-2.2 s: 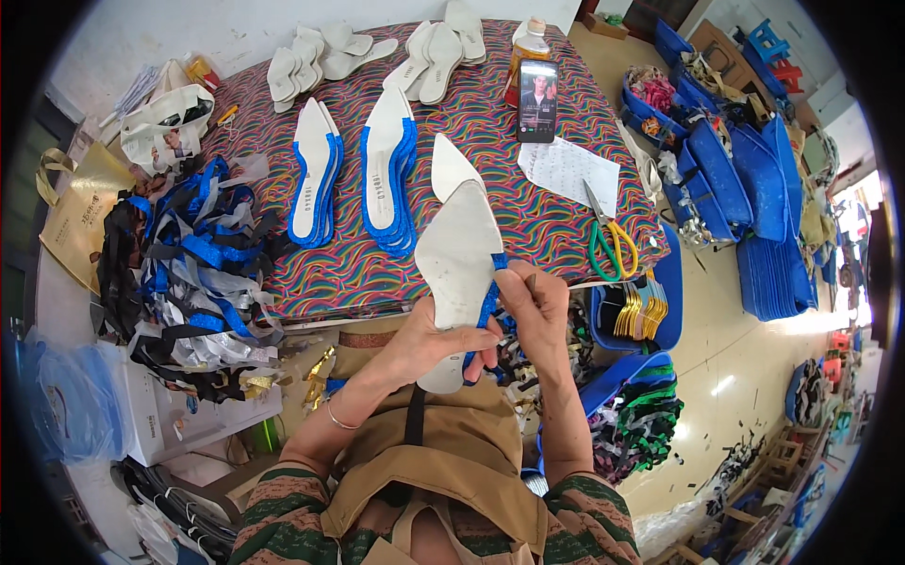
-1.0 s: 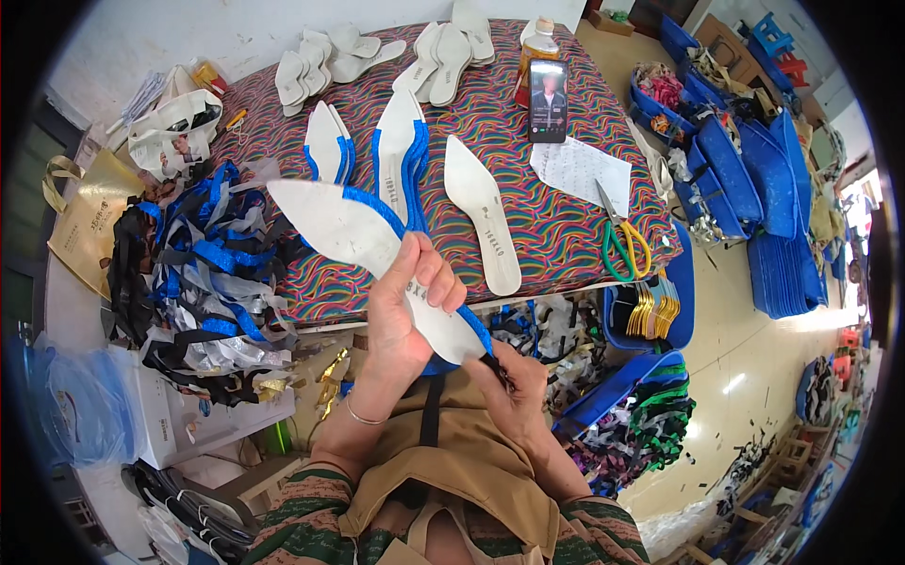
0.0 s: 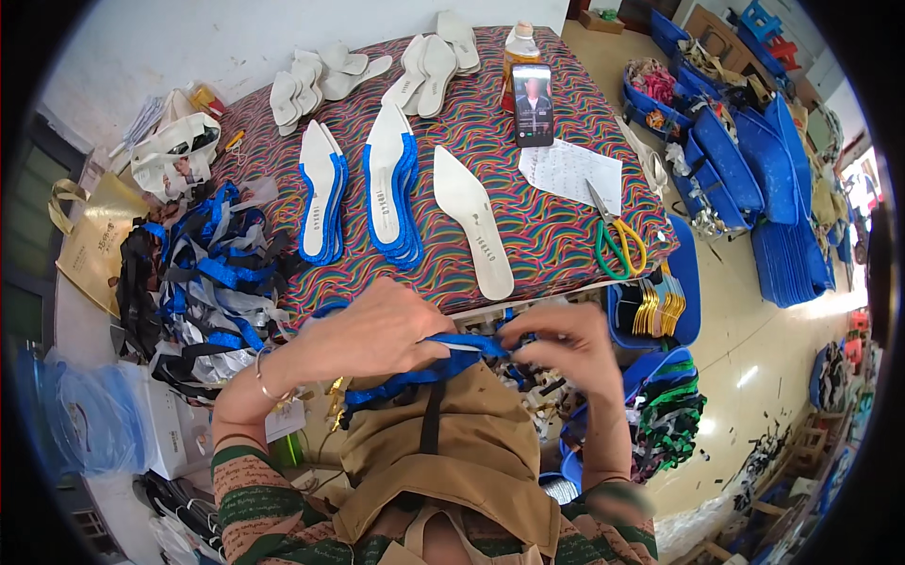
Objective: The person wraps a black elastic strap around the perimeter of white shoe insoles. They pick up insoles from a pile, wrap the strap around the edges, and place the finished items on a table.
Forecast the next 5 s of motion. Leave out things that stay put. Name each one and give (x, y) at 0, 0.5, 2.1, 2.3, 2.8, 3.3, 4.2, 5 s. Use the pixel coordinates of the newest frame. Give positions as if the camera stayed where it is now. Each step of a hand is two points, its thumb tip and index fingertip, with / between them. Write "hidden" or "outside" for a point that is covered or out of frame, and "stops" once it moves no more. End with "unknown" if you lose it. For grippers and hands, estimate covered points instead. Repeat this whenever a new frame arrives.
white pointed insole: (441, 345) (420, 339) (462, 299) (451, 284) (444, 262) (439, 258) (438, 274) (435, 302)
blue and black elastic strap: (470, 345) (482, 336) (423, 263) (408, 254) (394, 230) (384, 230) (383, 247) (384, 265)
small metal thread snips: hidden hidden hidden hidden hidden (634, 240) (525, 277) (513, 325)
left hand: (442, 361)/(438, 342) (416, 355)/(424, 330) (484, 313)/(499, 291) (479, 300)/(497, 287) (469, 265)/(479, 262) (430, 222)/(440, 226) (433, 243)/(444, 246) (467, 303)/(476, 298)
right hand: (519, 352)/(510, 337) (527, 334)/(535, 322) (484, 322)/(491, 317) (499, 335)/(486, 296) (514, 348)/(516, 336) (620, 233)/(632, 218) (528, 281)/(515, 280) (513, 343)/(516, 349)

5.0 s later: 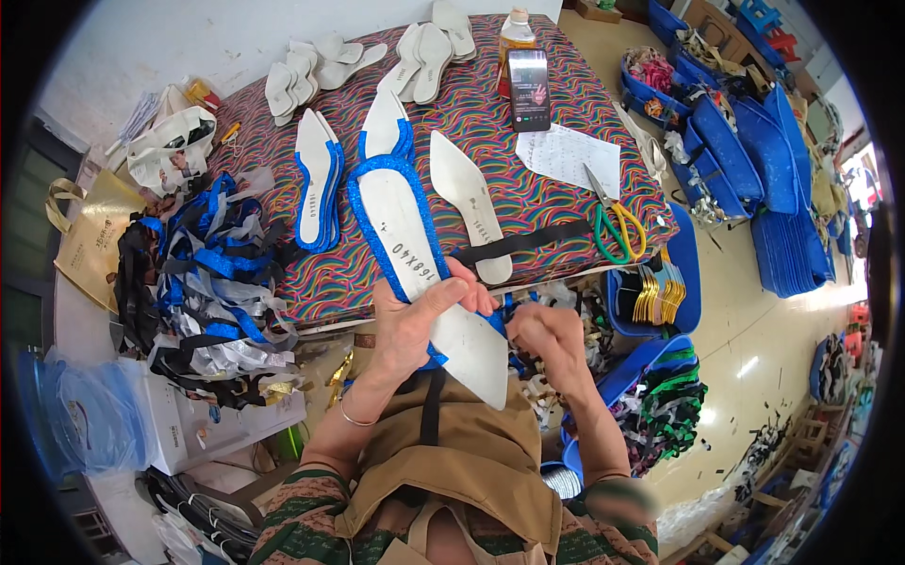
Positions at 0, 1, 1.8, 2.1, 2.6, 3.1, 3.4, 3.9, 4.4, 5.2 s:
white pointed insole: (428, 282) (471, 329) (477, 322) (475, 309) (456, 346) (308, 195) (314, 172) (315, 180) stops
blue and black elastic strap: (376, 247) (453, 295) (497, 283) (466, 283) (474, 347) (304, 206) (331, 176) stops
blue and black elastic strap: (358, 370) (358, 370) (358, 370) (358, 370) (358, 370) (358, 370) (358, 370) (354, 382) (311, 395) (267, 390)
small metal thread snips: (509, 307) hidden hidden (546, 236) (521, 255) (472, 264) (484, 303) hidden hidden (362, 349)
left hand: (461, 283)/(470, 278) (490, 353)/(488, 339) (467, 324)/(496, 349) (451, 288)/(511, 307) (460, 302)/(477, 320) (325, 224)/(323, 244) (314, 181)/(298, 170) (318, 331)/(327, 326) (332, 367)/(351, 356) (346, 386)/(334, 361)
right hand: (510, 325)/(513, 331) (499, 264)/(496, 274) (508, 217)/(478, 233) (505, 226)/(500, 241) (489, 256)/(492, 280) (447, 262)/(448, 290) (462, 303)/(462, 323) (400, 372)/(400, 364) (418, 406)/(419, 399) (348, 366)/(347, 357)

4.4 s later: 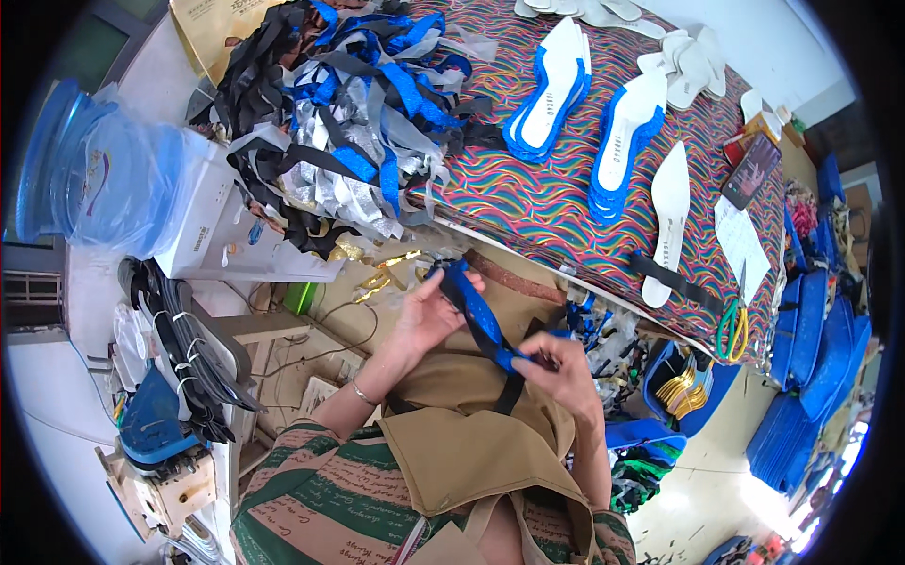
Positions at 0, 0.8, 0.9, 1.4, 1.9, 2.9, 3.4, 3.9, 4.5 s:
blue and black elastic strap: (478, 314) (431, 279) (429, 275) (473, 282) (518, 270) (675, 306) (720, 354) (737, 293) (779, 336)
small metal thread snips: hidden (497, 277) (494, 277) (606, 269) (593, 278) (733, 364) (636, 419) (603, 397) (668, 346)
left hand: (440, 269)/(465, 271) (458, 303)/(456, 269) (458, 302)/(463, 271) (392, 271)/(410, 265) (522, 293)/(509, 277) (416, 255)/(408, 263) (636, 290)/(656, 321) (675, 268)/(685, 272) (661, 318)/(666, 315)
right hand: (516, 367)/(520, 360) (471, 285)/(473, 273) (470, 287)/(466, 274) (577, 281)/(564, 282) (562, 291)/(543, 293) (716, 358)/(709, 342) (604, 406)/(608, 381) (598, 397)/(597, 390) (685, 343)/(659, 336)

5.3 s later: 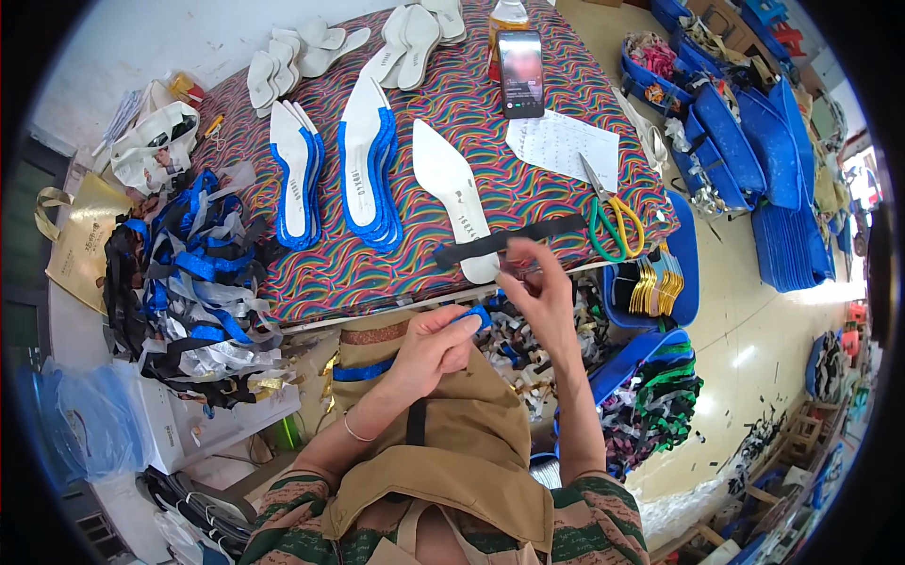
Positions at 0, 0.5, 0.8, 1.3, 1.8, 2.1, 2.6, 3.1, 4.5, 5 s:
white pointed insole: (455, 198) (455, 198) (455, 198) (455, 191) (448, 217) (409, 291) (409, 319) (409, 318) (373, 249) (408, 276)
blue and black elastic strap: (477, 318) (435, 282) (510, 332) (584, 349) (558, 277) (463, 291) (457, 298) (454, 318) (425, 266) (448, 281)
black strap offcut: (509, 240) (582, 329) hidden hidden hidden hidden hidden hidden hidden hidden
small metal thread snips: hidden hidden (549, 303) (754, 377) (606, 287) (516, 307) (504, 311) (516, 286) hidden (501, 283)
left hand: (471, 321)/(482, 326) (431, 273)/(442, 290) (502, 300)/(506, 326) (466, 210)/(414, 174) (455, 206)/(457, 189) (413, 286)/(448, 286) (422, 312)/(432, 304) (424, 316)/(431, 302) (403, 273)/(425, 263) (458, 328)/(455, 325)
right hand: (510, 276)/(515, 251) (591, 341)/(595, 328) (525, 321)/(511, 307) (729, 368)/(728, 365) (563, 276)/(551, 270) (472, 299)/(468, 284) (461, 304)/(463, 302) (466, 299)/(462, 304) (447, 327)/(444, 319) (452, 297)/(452, 283)

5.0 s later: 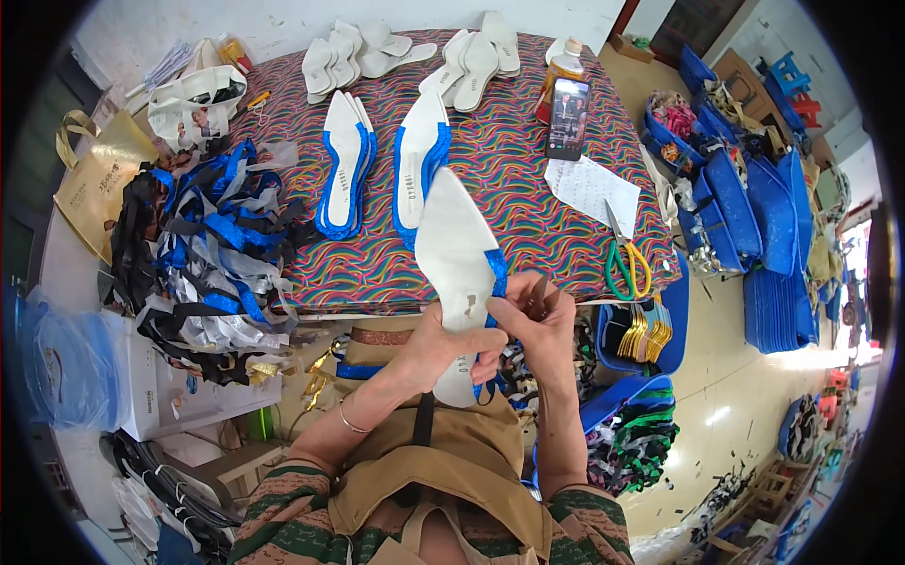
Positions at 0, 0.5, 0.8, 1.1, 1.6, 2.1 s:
white pointed insole: (460, 280) (468, 294) (469, 299) (459, 286) (385, 249) (404, 287)
blue and black elastic strap: (496, 290) (493, 315) (495, 322) (490, 305) (461, 317) (471, 298)
small metal thread snips: (542, 298) hidden hidden hidden (484, 407) hidden
left hand: (501, 331)/(497, 330) (497, 344)/(503, 338) (496, 356)/(502, 346) (493, 330)/(494, 328) (419, 236)/(428, 242) (450, 285)/(465, 280)
right hand: (496, 304)/(497, 292) (499, 299)/(498, 303) (508, 300)/(510, 306) (501, 294)/(497, 288) (480, 389)/(480, 354) (511, 332)/(507, 329)

